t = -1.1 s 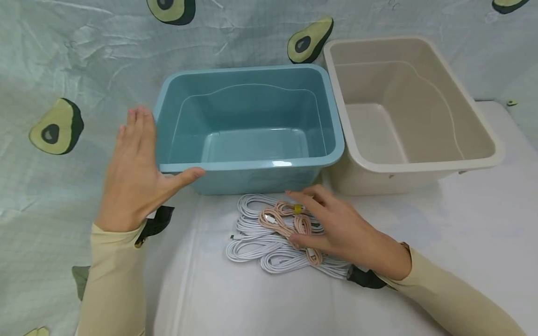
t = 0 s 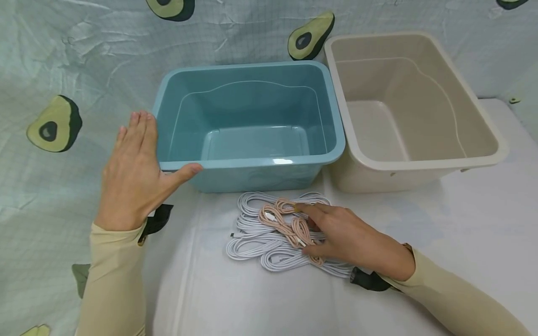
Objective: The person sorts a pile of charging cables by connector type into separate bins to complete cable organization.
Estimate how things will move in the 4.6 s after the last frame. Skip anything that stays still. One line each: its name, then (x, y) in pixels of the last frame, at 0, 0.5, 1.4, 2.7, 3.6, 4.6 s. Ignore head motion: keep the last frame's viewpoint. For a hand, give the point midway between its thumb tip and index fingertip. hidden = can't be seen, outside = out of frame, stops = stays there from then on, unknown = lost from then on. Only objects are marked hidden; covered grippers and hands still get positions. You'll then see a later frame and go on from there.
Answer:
coiled pink charging cable: (304, 236) (297, 234) (290, 236) (294, 227) (295, 220) (287, 186)
right hand: (295, 229) (290, 235) (284, 238) (289, 227) (289, 220) (289, 185)

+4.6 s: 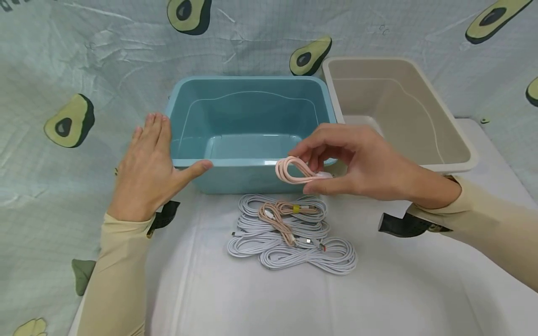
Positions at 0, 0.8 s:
coiled pink charging cable: (302, 172) (288, 122)
right hand: (296, 178) (283, 126)

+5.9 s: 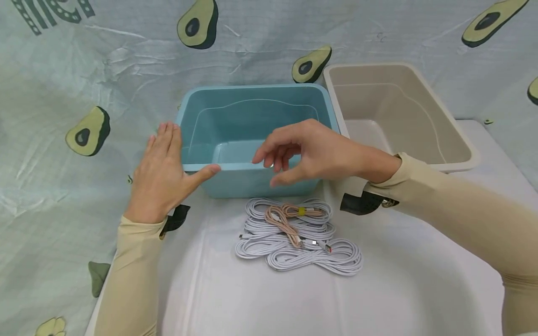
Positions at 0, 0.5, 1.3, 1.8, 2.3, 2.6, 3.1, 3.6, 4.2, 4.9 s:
right hand: (262, 176) (263, 212) (264, 231) (267, 237) (272, 231) (273, 233) (276, 234) (275, 228) (276, 226) (273, 237)

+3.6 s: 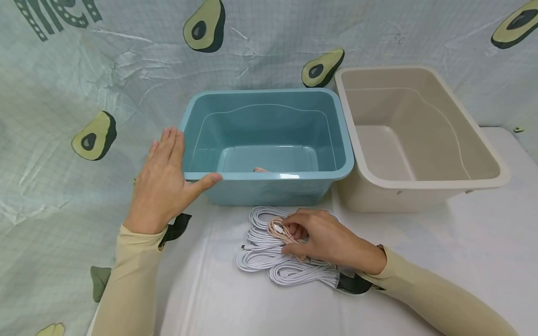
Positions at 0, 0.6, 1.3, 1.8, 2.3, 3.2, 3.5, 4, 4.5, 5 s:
coiled pink cable with white plug: (287, 235) (286, 237) (284, 248) (283, 250) (283, 249) (281, 245) (284, 241) (285, 236) (283, 231) (284, 204)
right hand: (279, 239) (281, 236) (277, 248) (275, 252) (274, 250) (276, 244) (280, 239) (283, 233) (282, 225) (284, 199)

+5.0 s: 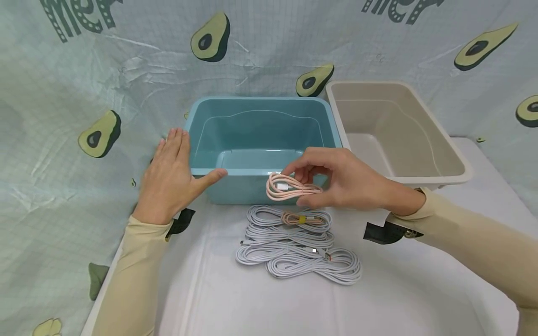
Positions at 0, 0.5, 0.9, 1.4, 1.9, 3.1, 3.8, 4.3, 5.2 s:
coiled pink cable with white plug: (293, 189) (293, 165) (288, 148) (281, 113) (279, 93) (273, 109) (272, 117) (268, 165) (268, 165)
right hand: (287, 191) (288, 168) (283, 151) (277, 117) (273, 96) (267, 111) (266, 118) (266, 121) (272, 120)

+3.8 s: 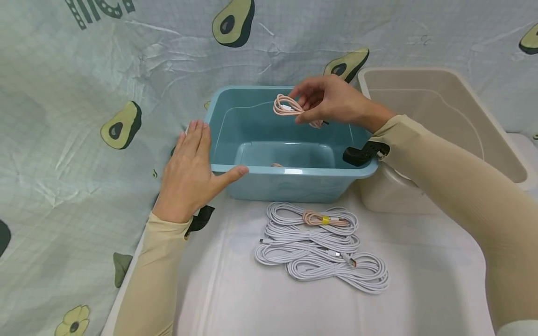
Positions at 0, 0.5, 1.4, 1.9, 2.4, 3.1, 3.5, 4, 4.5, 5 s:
coiled pink cable with white plug: (297, 109) (290, 162) stops
right hand: (290, 111) (290, 114) (297, 113) (297, 124) (297, 152) (307, 197) (310, 215) (315, 221) stops

